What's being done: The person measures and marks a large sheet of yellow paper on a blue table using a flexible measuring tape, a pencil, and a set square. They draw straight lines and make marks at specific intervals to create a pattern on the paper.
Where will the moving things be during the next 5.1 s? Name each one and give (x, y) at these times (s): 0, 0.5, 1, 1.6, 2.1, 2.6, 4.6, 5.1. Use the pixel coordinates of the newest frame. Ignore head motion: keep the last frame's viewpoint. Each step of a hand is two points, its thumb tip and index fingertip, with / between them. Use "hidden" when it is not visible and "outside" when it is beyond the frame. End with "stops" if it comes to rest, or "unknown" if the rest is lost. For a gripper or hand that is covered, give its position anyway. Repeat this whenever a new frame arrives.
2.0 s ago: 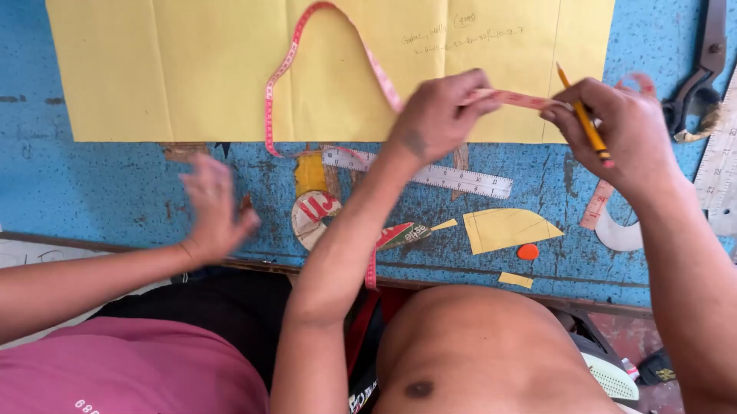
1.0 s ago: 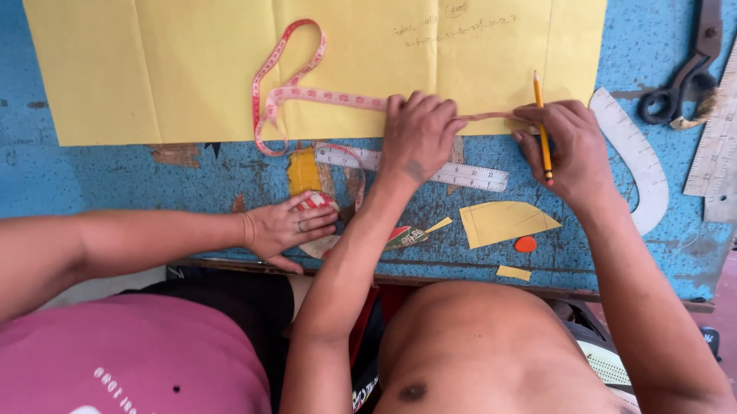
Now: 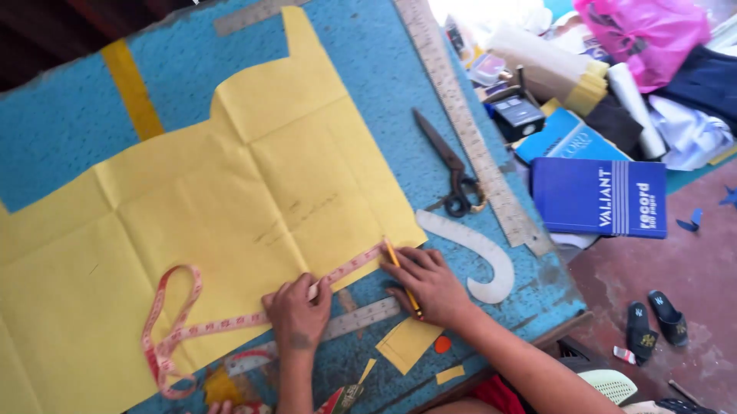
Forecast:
pink measuring tape: (230, 324) (255, 334) (259, 332) (258, 333) (247, 338) (242, 338) hidden (123, 358)
yellow pencil: (402, 276) (404, 263) (403, 264) (403, 268) (410, 264) (412, 263) hidden hidden
left hand: (323, 281)/(317, 300) (314, 272)/(313, 297) (318, 273)/(312, 294) (317, 273)/(313, 301) (327, 265)/(313, 286) (330, 266)/(316, 287) unknown
right hand: (388, 289)/(382, 263) (398, 271)/(386, 260) (411, 280)/(390, 263) (420, 282)/(392, 265) (408, 271)/(394, 265) (408, 271)/(395, 263) unknown

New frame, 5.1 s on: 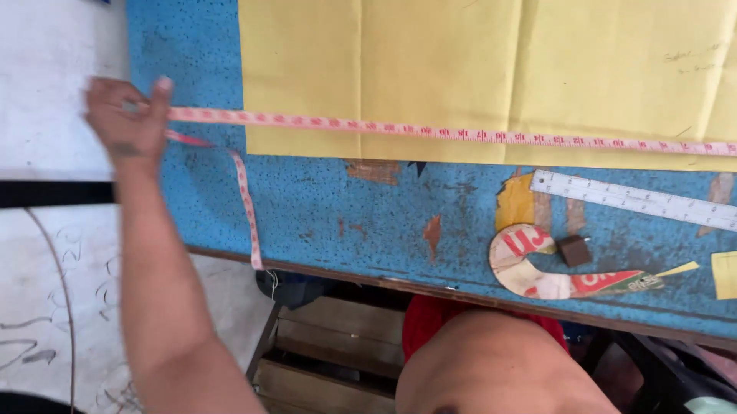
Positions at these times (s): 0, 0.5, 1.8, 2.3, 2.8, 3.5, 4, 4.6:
pink measuring tape: (403, 130) (455, 146) (424, 158) (358, 147) (382, 152) (464, 160) (481, 161) (482, 159)
left hand: (165, 80)/(146, 109) (442, 168)/(433, 129) (285, 158)/(293, 151) (72, 94)/(76, 91) (314, 151)/(312, 128) (365, 162)/(371, 152) (398, 160)/(380, 164) (399, 159)/(380, 163)

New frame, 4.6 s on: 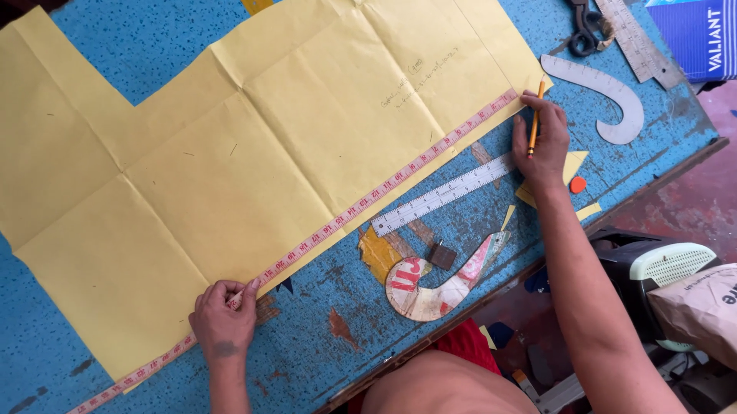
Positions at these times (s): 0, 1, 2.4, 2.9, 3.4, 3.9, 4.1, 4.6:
pink measuring tape: (311, 241) (323, 245) (303, 259) (310, 256) (306, 259) (306, 256) (310, 251) (295, 262)
yellow pencil: (536, 117) (518, 142) (473, 209) (496, 183) (512, 157) (517, 152) stops
left hand: (258, 283)/(245, 297) (249, 289)/(240, 299) (259, 284)/(244, 297) (259, 287)/(240, 298) (256, 289)/(239, 299) (249, 290)/(238, 299) (260, 284)/(236, 275) (448, 227)/(431, 191)
right hand: (522, 120)/(522, 102) (498, 148)/(502, 125) (460, 204)/(449, 182) (485, 175)/(477, 150) (501, 155)/(503, 125) (504, 149)/(512, 120) (504, 148)/(512, 118) (500, 149)/(506, 118)

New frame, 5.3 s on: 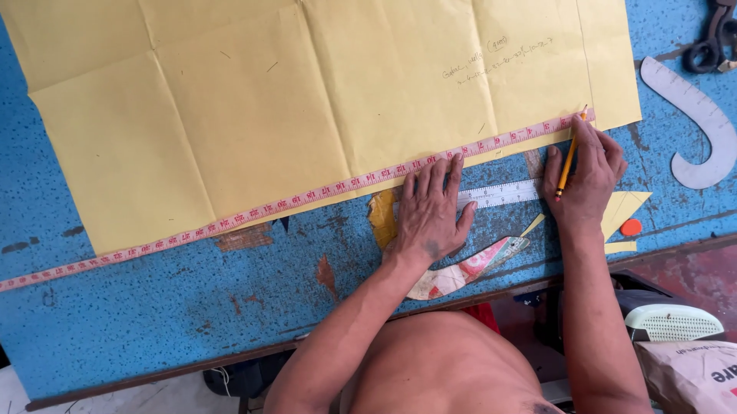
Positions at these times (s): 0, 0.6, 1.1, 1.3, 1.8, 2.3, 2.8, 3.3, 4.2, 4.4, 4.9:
yellow pencil: (570, 155) (525, 197) (517, 216) (515, 203) (515, 196) (529, 197) (519, 190) (511, 179) (511, 180) (508, 178) (516, 175)
left hand: (475, 203)/(457, 152) (474, 203)/(467, 153) (472, 197)/(471, 152) (470, 197)/(470, 153) (471, 197)/(475, 151) (470, 196)/(474, 151) (469, 196)/(475, 151) (431, 200)/(423, 165) (359, 212)/(353, 184) (361, 213)/(354, 185) (373, 216)/(362, 186)
right hand: (556, 150)/(576, 119) (505, 178)/(506, 158) (497, 200)/(494, 183) (499, 187)/(495, 171) (499, 178)/(494, 164) (502, 177)/(493, 171) (500, 173)/(491, 165) (496, 158)/(487, 148) (498, 160)/(489, 148) (494, 160)/(487, 149) (497, 155)/(493, 145)

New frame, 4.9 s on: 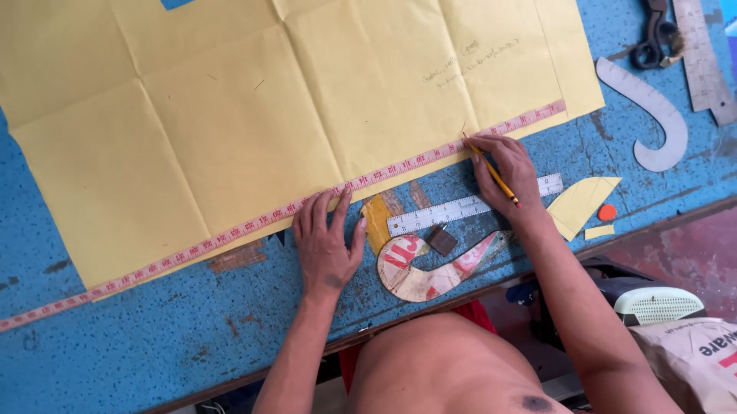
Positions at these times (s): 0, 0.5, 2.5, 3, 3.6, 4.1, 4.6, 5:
pink measuring tape: (288, 210) (289, 216) (422, 162) (349, 196) (302, 215) (288, 208) (281, 210) (281, 209)
yellow pencil: (492, 170) (516, 169) (550, 150) (563, 152) (557, 149) (569, 138) (443, 209) (433, 235)
right hand: (473, 153)/(468, 144) (497, 151)/(499, 127) (548, 128)/(553, 108) (556, 132)/(566, 108) (550, 132)/(560, 107) (561, 120)/(562, 105) (417, 197)/(412, 182) (408, 226)/(408, 213)

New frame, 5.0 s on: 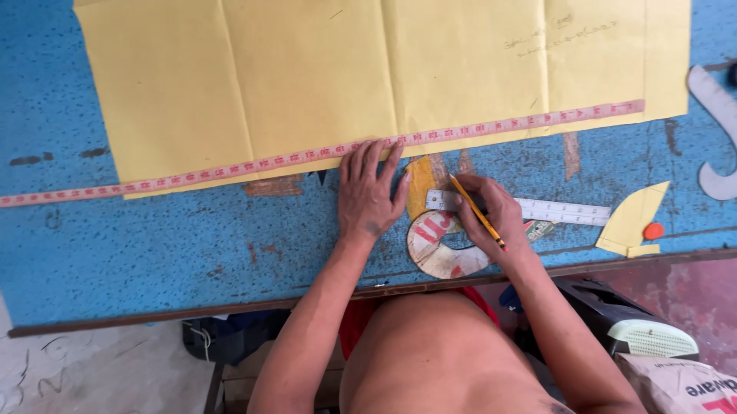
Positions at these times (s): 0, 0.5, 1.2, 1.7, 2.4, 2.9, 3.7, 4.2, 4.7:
pink measuring tape: (328, 152) (325, 153) (319, 154) (323, 153) (319, 153) (319, 153) (276, 160) (268, 160) (265, 161)
yellow pencil: (478, 213) (466, 182) (453, 180) (453, 182) (455, 181) (462, 174) (455, 177) (459, 173) (331, 197)
left hand: (407, 175)/(401, 144) (406, 174)/(400, 144) (406, 174)/(400, 146) (405, 173)/(399, 146) (405, 174)/(400, 145) (406, 173)/(400, 144) (258, 179)/(261, 163) (263, 184)/(266, 159) (262, 184)/(266, 162)
right hand: (454, 198)/(458, 185) (448, 172)/(449, 154) (434, 174)/(431, 152) (433, 172)/(429, 153) (441, 170)/(435, 156) (444, 163)/(439, 146) (440, 159)/(436, 146) (447, 156)/(438, 144) (318, 185)/(312, 169)

